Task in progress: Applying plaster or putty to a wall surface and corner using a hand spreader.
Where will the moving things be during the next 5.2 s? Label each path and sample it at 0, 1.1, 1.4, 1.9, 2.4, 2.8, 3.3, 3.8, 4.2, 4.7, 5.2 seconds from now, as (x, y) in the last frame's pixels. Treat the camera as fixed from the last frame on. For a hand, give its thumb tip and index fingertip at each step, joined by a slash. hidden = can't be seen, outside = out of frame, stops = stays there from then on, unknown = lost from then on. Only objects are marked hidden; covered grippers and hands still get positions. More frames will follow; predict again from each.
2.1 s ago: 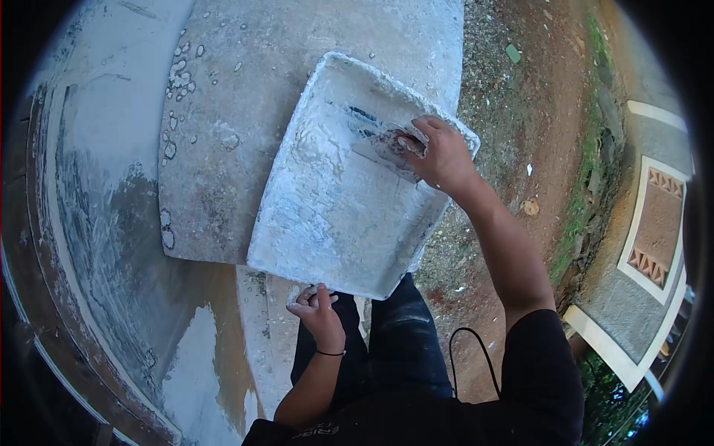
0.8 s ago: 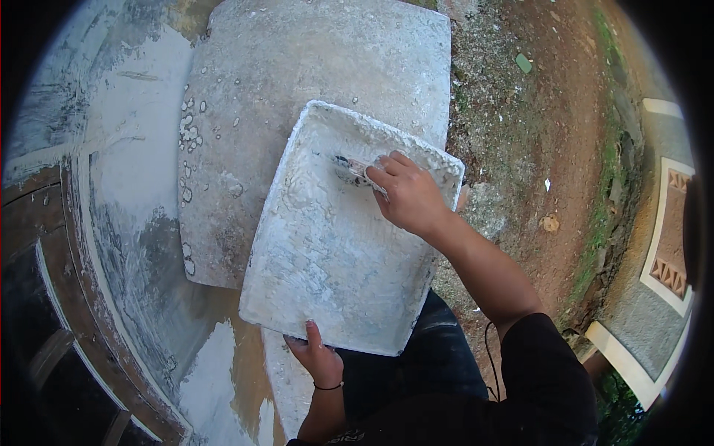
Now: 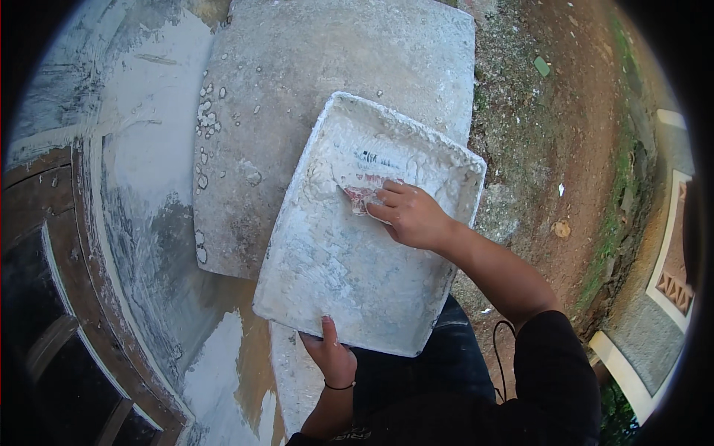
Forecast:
red plaster-covered hand spreader: (364, 190) (364, 193) (395, 202) (371, 227) (382, 277) (353, 415) outside hidden outside outside outside
rectangular plaster-coated tray: (366, 226) (373, 238) (373, 244) (377, 250) (369, 225) (371, 238) stops
left hand: (325, 319)/(308, 306) (331, 329)/(316, 314) (326, 331)/(311, 316) (330, 332)/(312, 319) (323, 304)/(313, 312) (331, 346)/(320, 332) outside unknown
right hand: (386, 220)/(370, 210) (379, 214)/(365, 198) (407, 219)/(395, 200) (390, 251)/(377, 237) (415, 251)/(407, 236) (423, 422)/(394, 367) outside unknown

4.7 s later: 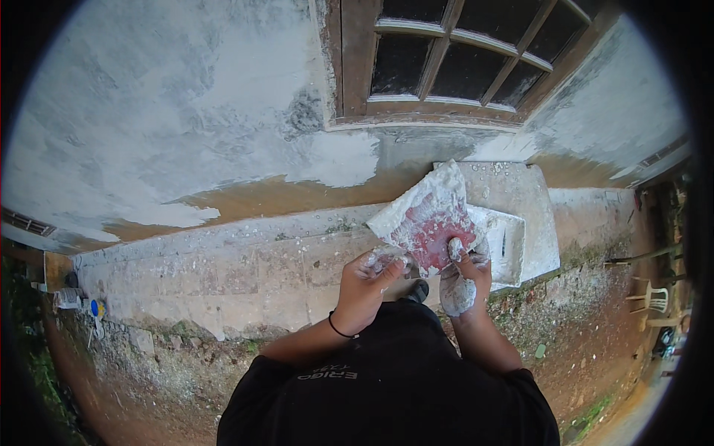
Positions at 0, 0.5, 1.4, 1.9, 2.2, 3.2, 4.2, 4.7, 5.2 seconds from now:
red plaster-covered hand spreader: (430, 222) (415, 224) (452, 397) outside outside outside (91, 435) (81, 415) (49, 367)
left hand: (398, 263)/(401, 255) (355, 265)/(370, 263) (387, 436)/(394, 420) outside outside outside outside/(95, 440) (94, 438)/(85, 423) (62, 399)/(53, 382)
right hand: (456, 246)/(460, 225) (445, 247)/(452, 224) (467, 415)/(472, 396) outside outside outside outside/(87, 431) (86, 427)/(78, 413) (54, 382)/(49, 367)

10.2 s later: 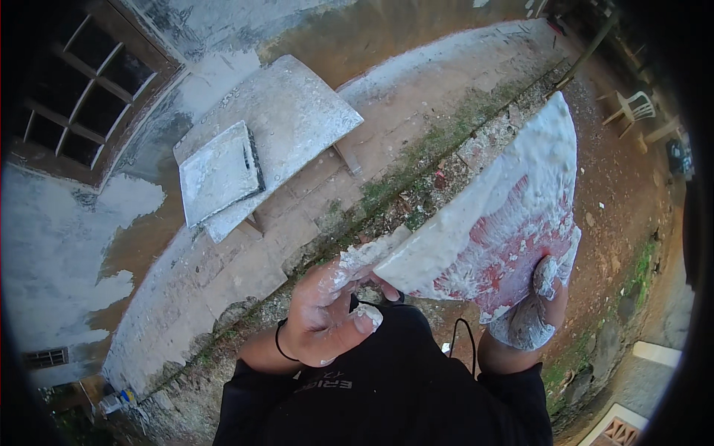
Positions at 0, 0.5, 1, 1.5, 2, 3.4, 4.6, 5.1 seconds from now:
red plaster-covered hand spreader: (504, 225) (383, 138) (504, 58) (608, 84) (630, 80) (640, 100) (644, 111) (635, 89)
left hand: (358, 315)/(368, 237) (242, 197)/(257, 142) (419, 74)/(440, 50) (568, 55)/(573, 62) (607, 55)/(609, 63) (635, 92)/(634, 96) (640, 101)/(638, 103) (637, 86)/(631, 82)
right hand: (546, 266)/(537, 208) (415, 149)/(428, 118) (538, 68)/(531, 62) (622, 89)/(616, 92) (638, 82)/(637, 88) (646, 104)/(644, 106) (648, 112)/(644, 114) (638, 91)/(633, 86)

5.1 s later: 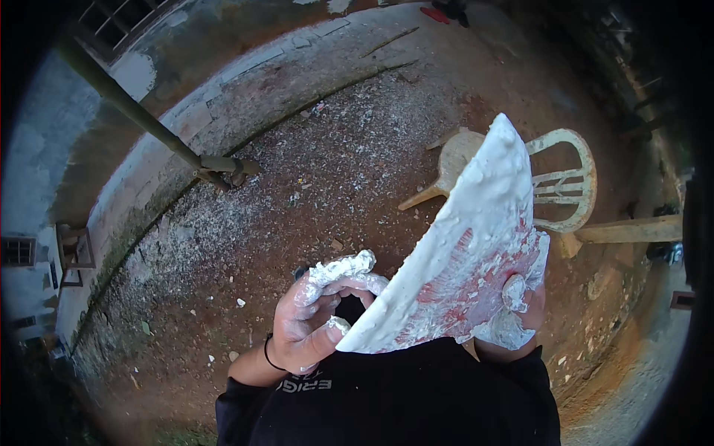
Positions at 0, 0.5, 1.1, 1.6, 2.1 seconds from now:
red plaster-covered hand spreader: (464, 256) (98, 211) (50, 207) (38, 225) (51, 177)
left hand: (334, 324)/(345, 248) (70, 288)/(74, 253) (40, 253)/(43, 240) (30, 256)/(38, 244) (37, 206)/(45, 195)
right hand: (485, 287)/(472, 225) (87, 202)/(105, 175) (45, 201)/(51, 189) (35, 228)/(38, 212) (49, 178)/(55, 166)

